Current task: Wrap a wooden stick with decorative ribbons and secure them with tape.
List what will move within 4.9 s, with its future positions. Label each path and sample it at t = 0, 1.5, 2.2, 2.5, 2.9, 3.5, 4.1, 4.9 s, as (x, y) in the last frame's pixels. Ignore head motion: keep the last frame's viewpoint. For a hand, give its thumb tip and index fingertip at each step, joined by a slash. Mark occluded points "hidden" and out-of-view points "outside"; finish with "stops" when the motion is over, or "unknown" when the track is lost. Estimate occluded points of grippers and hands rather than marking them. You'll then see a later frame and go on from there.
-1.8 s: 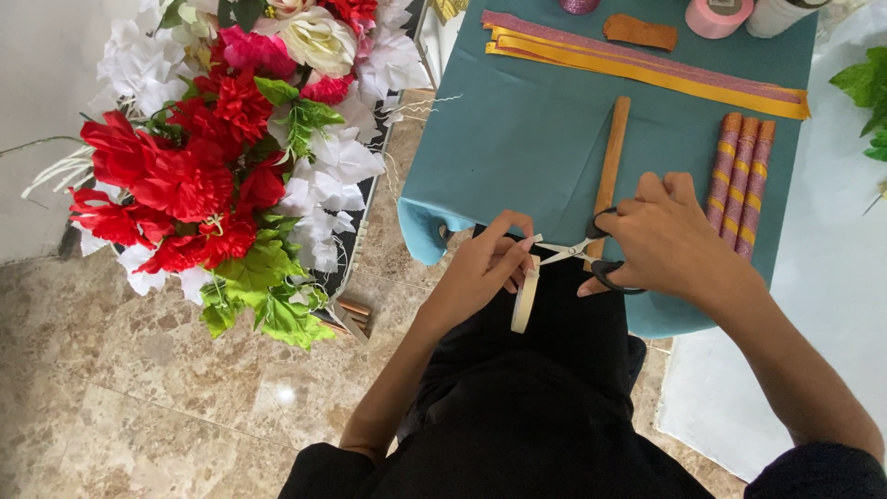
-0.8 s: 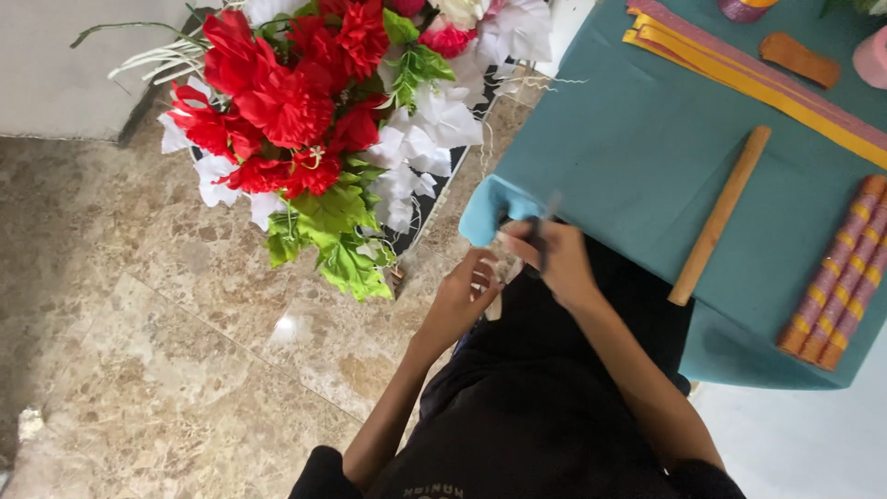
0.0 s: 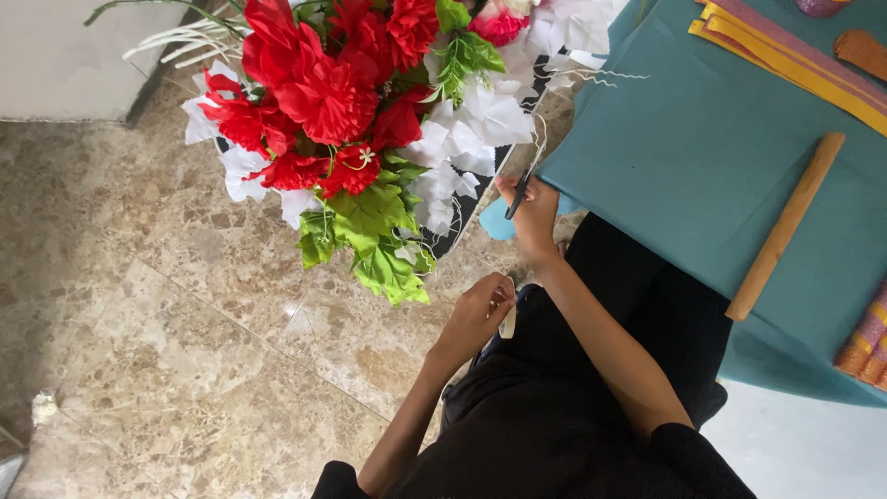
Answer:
black-handled scissors: (521, 191) (582, 337) (618, 329) (630, 333) (660, 335) (700, 344) (674, 391) (692, 327)
roll of cream tape: (507, 310) (537, 320) (573, 333) (589, 332) (619, 334) (648, 306) (658, 289) (621, 301)
left hand: (514, 301)/(512, 295) (546, 316)/(553, 292) (584, 324)/(593, 308) (596, 329)/(620, 307) (617, 353)/(640, 296) (638, 343)/(640, 298) (661, 321)/(651, 322) (652, 301)/(655, 263)
right hand: (494, 180)/(501, 186) (549, 335)/(556, 319) (585, 315)/(595, 310) (595, 320)/(607, 316) (632, 310)/(637, 312) (653, 306)/(664, 305) (648, 334)/(661, 342) (650, 289)/(661, 288)

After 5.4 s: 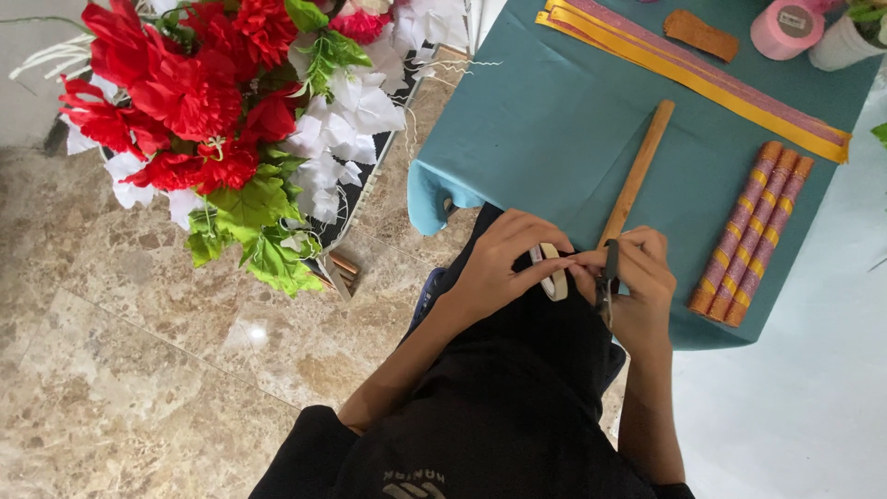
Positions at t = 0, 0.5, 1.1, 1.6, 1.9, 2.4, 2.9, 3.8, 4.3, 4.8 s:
black-handled scissors: (610, 281) (609, 285) (653, 298) (593, 314) (591, 312) (590, 319) (608, 312) (598, 316) (613, 301) (608, 310)
roll of cream tape: (549, 270) (555, 273) (570, 271) (531, 295) (524, 294) (524, 319) (529, 316) (545, 313) (558, 317) (557, 331)
left hand: (570, 260)/(573, 244) (565, 259)/(567, 254) (574, 277)/(574, 265) (538, 289)/(536, 289) (536, 290)/(537, 287) (548, 303)/(549, 295) (552, 297)/(554, 295) (567, 308)/(570, 292) (579, 302)/(581, 284) (585, 309)/(577, 288)
right hand: (568, 260)/(574, 259) (572, 263)/(575, 260) (607, 301)/(628, 289) (581, 352)/(617, 332) (579, 354)/(618, 332) (579, 362)/(617, 340) (599, 352)/(642, 339) (588, 355)/(648, 346) (607, 337)/(677, 327) (596, 351)/(651, 333)

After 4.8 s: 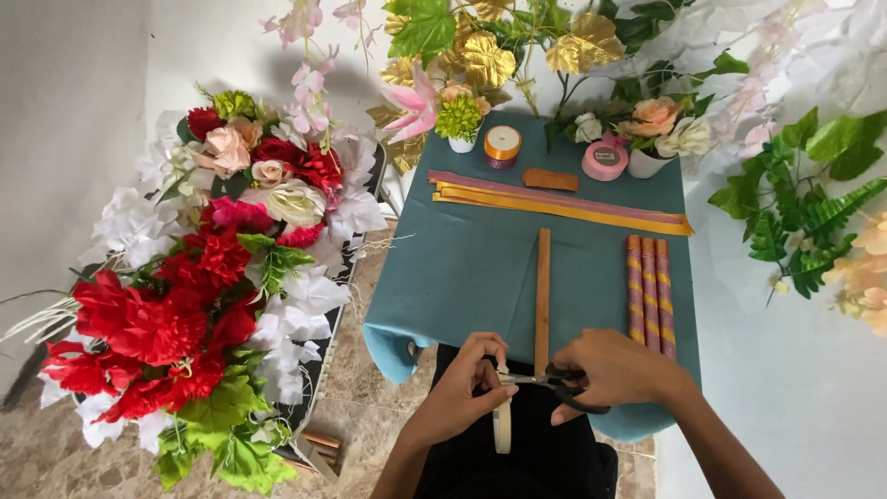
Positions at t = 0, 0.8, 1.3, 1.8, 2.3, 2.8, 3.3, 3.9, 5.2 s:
black-handled scissors: (546, 383) (479, 279) (480, 297) stops
roll of cream tape: (502, 412) (500, 380) (488, 357) (475, 375) (466, 389) (452, 360) (433, 357) (357, 377) (342, 399)
left hand: (517, 384)/(506, 369) (503, 385)/(484, 361) (497, 363)/(471, 340) (492, 366)/(477, 343) (502, 381)/(487, 355) (488, 362)/(472, 334) (478, 366)/(465, 338) (415, 372)/(387, 327) (403, 400)/(388, 363)
right hand: (546, 422)/(585, 391) (487, 292)/(496, 274) (483, 327)/(480, 317) (505, 325)/(508, 312) (488, 292)/(489, 279) (535, 306)/(538, 294) (465, 333)/(470, 325) (404, 347)/(410, 348) (405, 342)/(395, 349)

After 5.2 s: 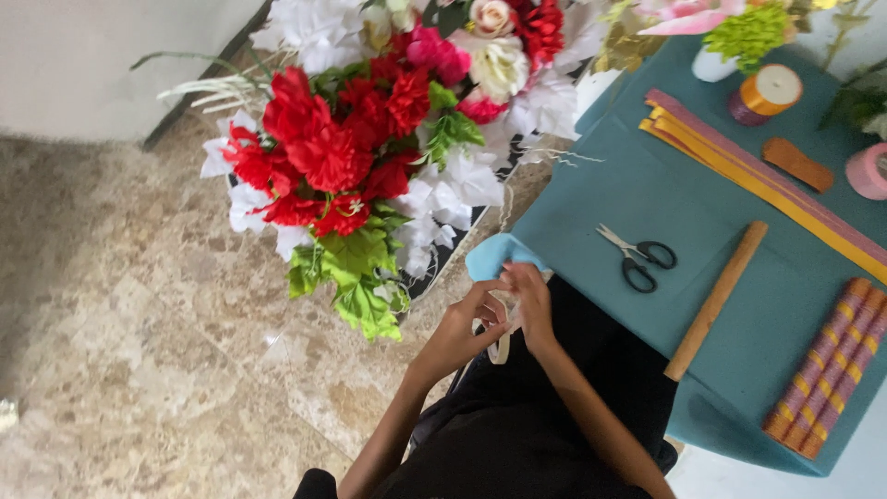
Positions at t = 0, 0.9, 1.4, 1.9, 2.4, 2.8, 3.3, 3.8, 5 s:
roll of cream tape: (495, 327) (551, 295) (535, 231) (582, 223) stops
wooden stick: (715, 301) (715, 301) (715, 301) (715, 301) (703, 307) (682, 275) (669, 290) (678, 294) (718, 337)
yellow ribbon strip: (769, 197) (769, 197) (769, 197) (769, 197) (769, 197) (769, 197) (779, 226) (805, 272) (713, 350)
left hand: (510, 329)/(509, 287) (538, 267)/(536, 247) (497, 226)/(468, 197) (549, 283)/(549, 266) (752, 246)/(721, 218) (680, 203)/(693, 208) (668, 212)/(685, 220) (693, 225)/(704, 238) (768, 284)/(744, 329)
right hand: (519, 266)/(504, 267) (530, 317)/(529, 316) (537, 246)/(524, 255) (701, 271)/(730, 261) (690, 284)/(701, 306) (732, 172)/(717, 184) (676, 146)/(684, 140) (737, 311)/(741, 315) (770, 282)/(774, 270)

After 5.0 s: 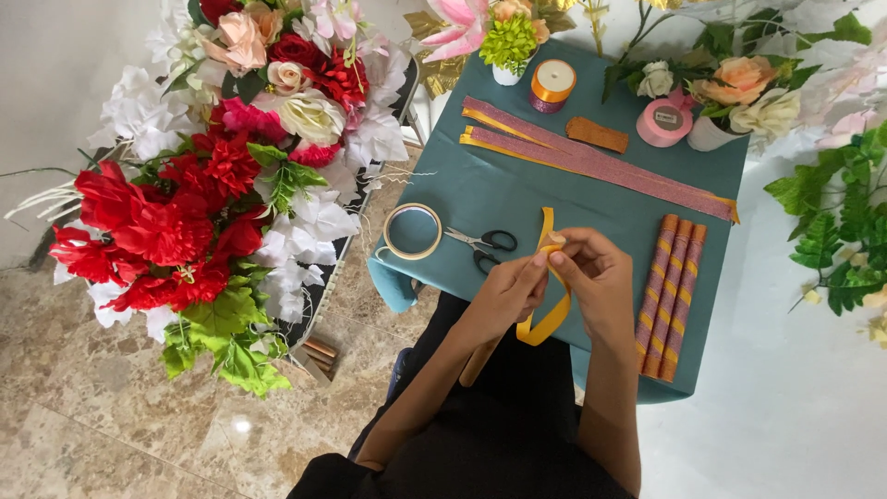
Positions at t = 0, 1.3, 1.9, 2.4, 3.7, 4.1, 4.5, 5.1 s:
wooden stick: (507, 310) (513, 296) (511, 296) (507, 301) (510, 306) (522, 305) (520, 308) (527, 307)
yellow ribbon strip: (552, 319) (553, 304) (551, 308) (542, 335) (539, 340) (543, 341) (545, 332) (542, 323)
left hand: (542, 251)/(540, 295) (502, 227)/(518, 262) (511, 228)/(522, 266) (540, 249)/(529, 290) (546, 261)/(527, 291) (556, 286)/(562, 246) (548, 286)/(553, 247) (554, 291)/(555, 244)
right hand: (540, 249)/(546, 237) (346, 257)/(355, 257) (337, 274)/(340, 272) (542, 250)/(549, 259) (544, 252)/(543, 256) (568, 249)/(567, 259) (555, 254)/(552, 260) (561, 262)/(557, 261)

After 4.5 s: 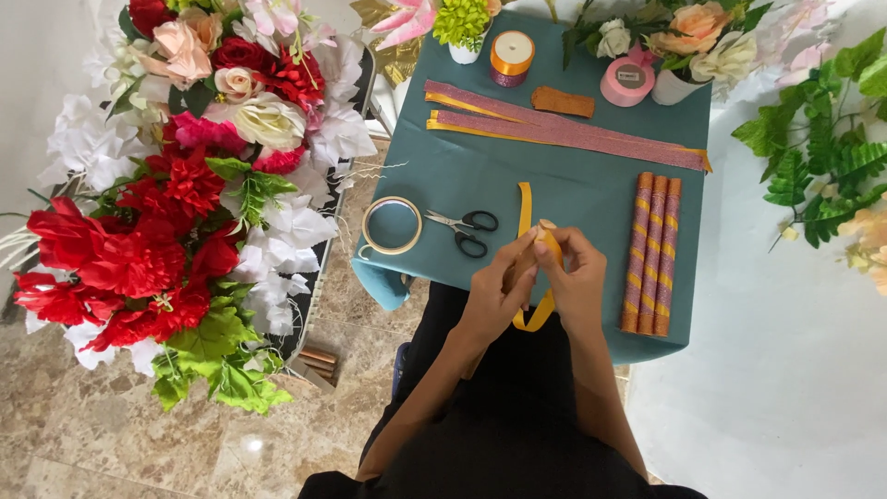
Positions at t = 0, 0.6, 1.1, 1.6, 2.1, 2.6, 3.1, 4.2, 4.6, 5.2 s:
wooden stick: (507, 297) (515, 295) (510, 303) (522, 303) (528, 295) (528, 302) (531, 297) (539, 271) (532, 276) (533, 269)
yellow ribbon strip: (536, 316) (533, 307) (543, 295) (555, 276) (554, 268) (547, 262) (548, 257) (553, 249) (543, 253) (541, 251)
right hand: (535, 238)/(534, 243) (542, 245)/(538, 244) (522, 254)/(518, 254) (528, 253)/(529, 251) (534, 251)/(540, 248) (539, 258)/(536, 258) (541, 258)/(531, 251) (537, 251)/(544, 239) (531, 261)/(530, 252) (531, 258)/(528, 249)

